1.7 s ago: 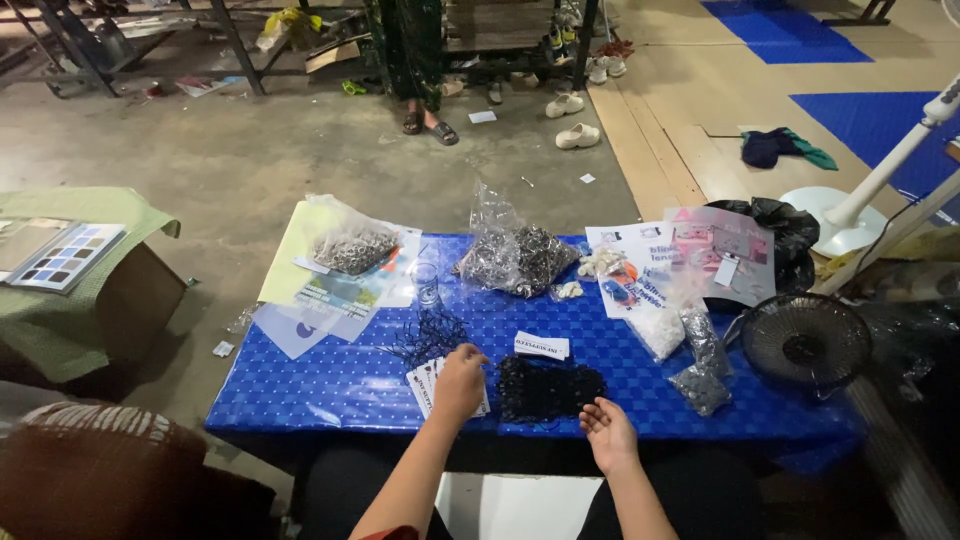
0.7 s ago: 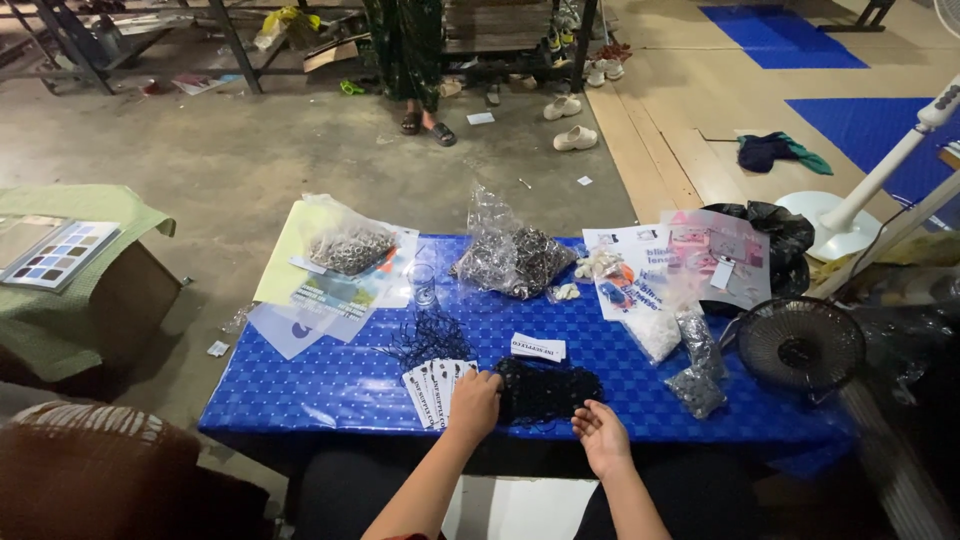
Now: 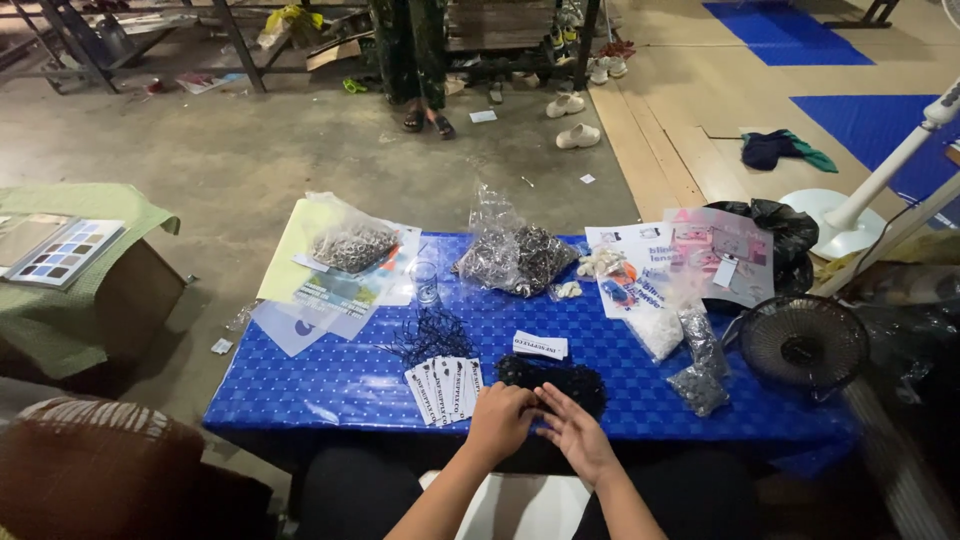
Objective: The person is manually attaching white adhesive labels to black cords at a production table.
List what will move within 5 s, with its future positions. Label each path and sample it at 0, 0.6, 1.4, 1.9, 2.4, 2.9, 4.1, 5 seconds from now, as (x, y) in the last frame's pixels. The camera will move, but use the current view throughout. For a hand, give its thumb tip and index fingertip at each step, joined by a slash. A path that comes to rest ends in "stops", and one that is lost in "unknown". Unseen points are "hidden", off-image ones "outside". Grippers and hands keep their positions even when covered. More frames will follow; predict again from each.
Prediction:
white printed tag: (540, 345) (540, 345) (540, 345) (548, 343) (546, 346) (546, 341) (534, 342) (517, 442)
thin black cord: (537, 402) (545, 397) (587, 407) (586, 407) (584, 407) (583, 410) (582, 403) (534, 426)
left hand: (528, 407)/(531, 408) (500, 395)/(500, 398) (519, 352)/(536, 333) (521, 350)/(530, 344) (515, 354)/(527, 346) (523, 350)/(530, 344) (529, 358)/(530, 345) (514, 460)/(517, 426)
right hand: (564, 398)/(545, 385) (605, 391)/(595, 374) (601, 399)/(591, 382) (599, 397)/(589, 381) (597, 399)/(587, 383) (596, 400)/(586, 384) (583, 401)/(583, 392) (530, 425)/(530, 432)

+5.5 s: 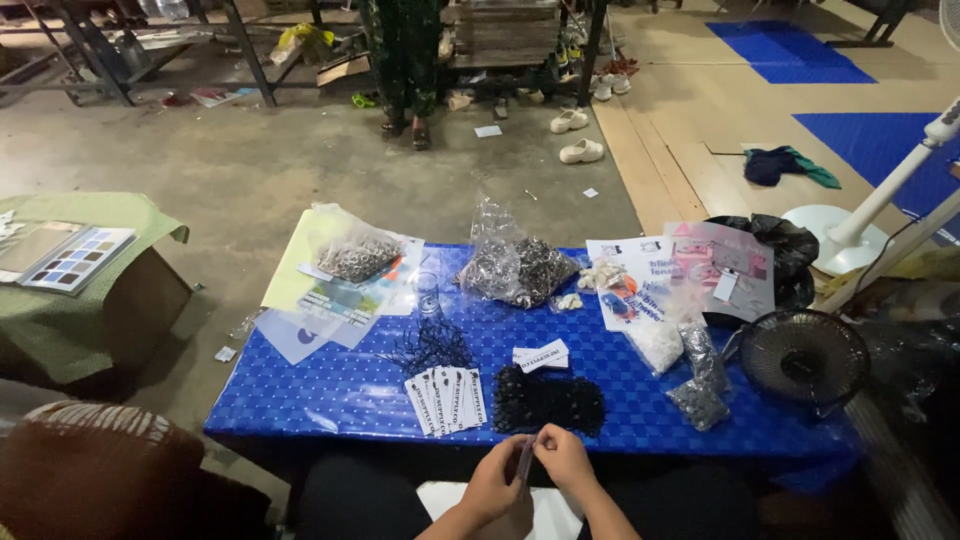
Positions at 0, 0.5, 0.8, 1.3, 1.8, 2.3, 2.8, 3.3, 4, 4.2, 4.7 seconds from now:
white printed tag: (525, 461) (525, 462) (526, 464) (519, 460) (518, 452) (517, 451) (512, 457) (507, 446) (510, 450) (515, 452) (523, 506)
thin black cord: (535, 441) (537, 441) (538, 441) (534, 442) (530, 443) (527, 443) (524, 447) (531, 433) (559, 432) (561, 433) (571, 445)
left hand: (526, 470)/(534, 438) (524, 476)/(532, 437) (532, 466)/(539, 441) (513, 475)/(534, 441) (526, 449)/(525, 445) (518, 455)/(523, 443) (519, 447)/(519, 457) (514, 440)/(512, 447) (514, 439)/(518, 449) (518, 443)/(523, 450) (535, 478)/(536, 478)
right hand: (536, 443)/(542, 453) (538, 446)/(544, 455) (540, 444)/(546, 455) (532, 444)/(534, 445) (525, 445)/(526, 447) (526, 440)/(530, 441) (524, 445)/(528, 448) (562, 415)/(560, 419) (618, 409)/(617, 406) stops

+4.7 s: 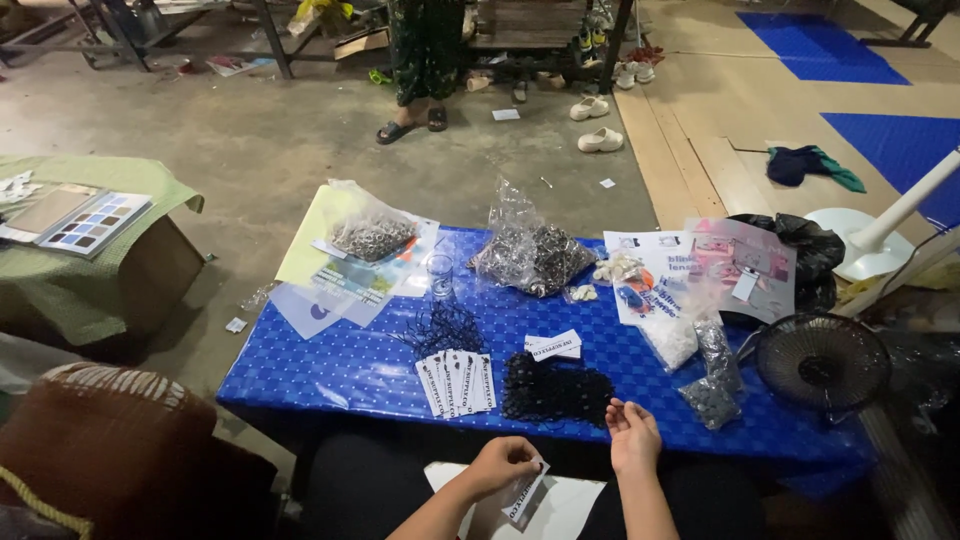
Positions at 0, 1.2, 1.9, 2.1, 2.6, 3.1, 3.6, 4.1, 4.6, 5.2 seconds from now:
white printed tag: (525, 492) (432, 323) (429, 383) stops
thin black cord: (576, 435) (420, 291) (429, 345) (430, 337) hidden hidden hidden hidden hidden hidden
thin black cord: hidden hidden hidden hidden (524, 382) (527, 385) (541, 398) (549, 399) (553, 404) (556, 405)
left hand: (539, 466)/(539, 465) (422, 311)/(418, 284) (422, 370)/(430, 353) (420, 370)/(426, 343) (515, 391)/(521, 383) (522, 390)/(526, 375) (535, 408)/(542, 393) (516, 405)/(522, 404) (553, 403)/(552, 393) (546, 402)/(546, 407)
right hand: (627, 404)/(628, 402) (599, 407)/(596, 403) (592, 409)/(590, 405) (592, 408)/(589, 404) (588, 411)/(584, 408) (585, 413)/(579, 409) (553, 405)/(537, 394) (599, 393)/(589, 376) (564, 403)/(546, 385) (580, 395)/(561, 380)

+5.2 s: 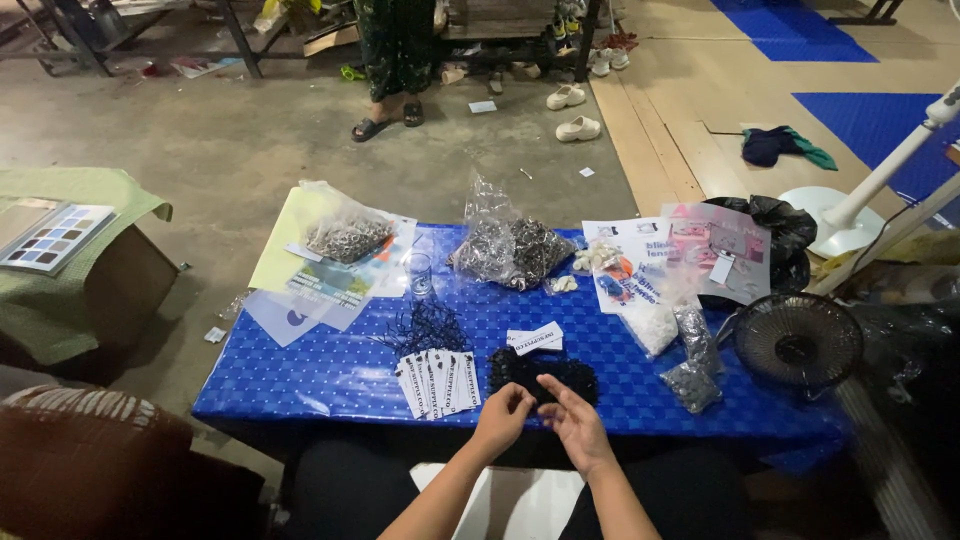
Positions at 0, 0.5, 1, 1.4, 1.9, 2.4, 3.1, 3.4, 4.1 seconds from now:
white printed tag: (537, 337) (537, 337) (540, 340) (544, 339) (549, 324) (524, 360) (535, 417) stops
thin black cord: (540, 402) (559, 398) (593, 393) (588, 398) (584, 401) (574, 398) (547, 406) stops
left hand: (530, 399)/(530, 404) (521, 405)/(522, 407) (518, 350)/(521, 335) (516, 356)/(527, 344) (523, 343)/(535, 332) (518, 389)/(522, 348) (534, 430)/(542, 407) (526, 437)/(540, 411) (518, 437)/(541, 408)
right hand: (563, 391)/(544, 376) (602, 389)/(605, 377) (601, 389)/(607, 385) (595, 394)/(598, 389) (594, 394)/(593, 391) (574, 389)/(567, 396) (548, 408)/(546, 420) (547, 413)/(549, 427) (542, 411)/(545, 404)

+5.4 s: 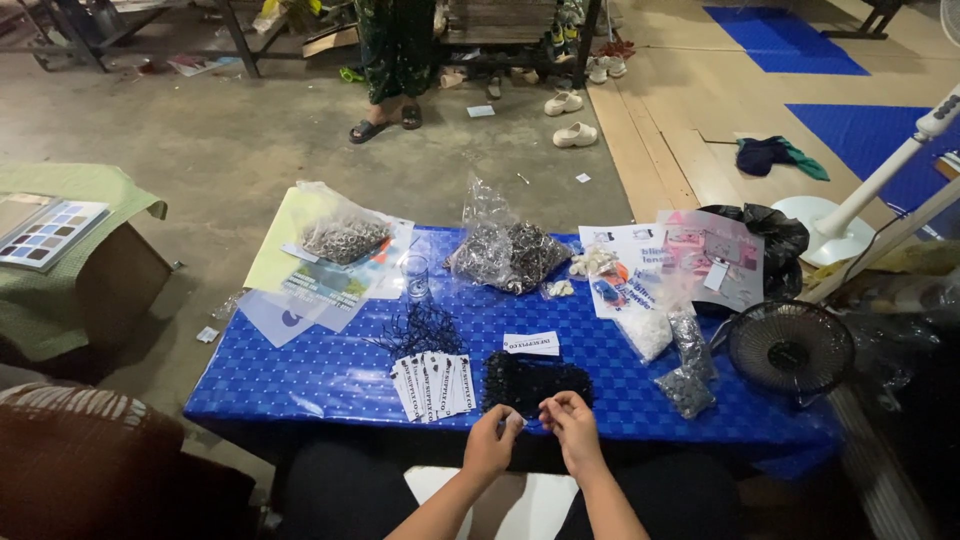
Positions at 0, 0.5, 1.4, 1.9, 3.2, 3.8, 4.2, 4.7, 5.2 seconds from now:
white printed tag: (511, 424) (512, 425) (523, 435) (524, 467) (427, 325) (411, 389) stops
thin black cord: (533, 415) (542, 412) (559, 417) (565, 423) (413, 287) (412, 350) (412, 345) hidden hidden
left hand: (518, 417)/(520, 425) (521, 420)/(521, 425) (537, 432)/(536, 432) (535, 449)/(534, 447) (418, 308)/(414, 290) (409, 369)/(412, 356) (412, 364)/(415, 357) (503, 392)/(510, 390) (506, 394)/(509, 398)
right hand: (550, 401)/(549, 403) (573, 395)/(574, 394) (605, 398)/(603, 397) (607, 397)/(606, 396) (579, 401)/(583, 392) (582, 403)/(583, 395) (581, 402)/(580, 395) (578, 401)/(577, 395) (567, 405)/(562, 401)

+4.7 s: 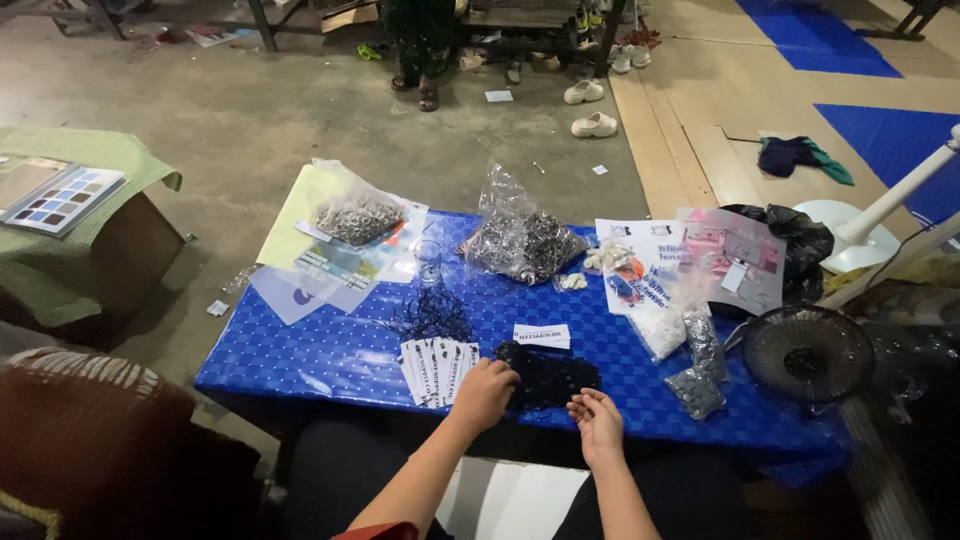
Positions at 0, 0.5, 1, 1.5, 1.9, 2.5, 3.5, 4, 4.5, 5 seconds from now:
white printed tag: (542, 334) (542, 334) (542, 334) (542, 334) (542, 334) (553, 332) (533, 321) (519, 416) (507, 422) (504, 424)
thin black cord: hidden (521, 387) (534, 378) (544, 378) (554, 380) (591, 384) (586, 384) (576, 375) (525, 400) (517, 404)
left hand: (510, 383)/(516, 381) (512, 385)/(515, 389) (524, 379)/(528, 379) (523, 382)/(524, 379) (510, 388)/(508, 388) (521, 339)/(535, 323) (532, 347)/(525, 323) (512, 435)/(513, 429) (500, 438)/(502, 418) (503, 440)/(509, 405)
right hand: (585, 396)/(584, 390) (573, 399)/(568, 395) (536, 393)/(536, 368) (567, 383)/(560, 380) (601, 379)/(597, 376) (602, 381)/(605, 378) (588, 378)/(589, 376) (577, 370)/(575, 376) (522, 399)/(524, 405) (515, 411)/(516, 426)

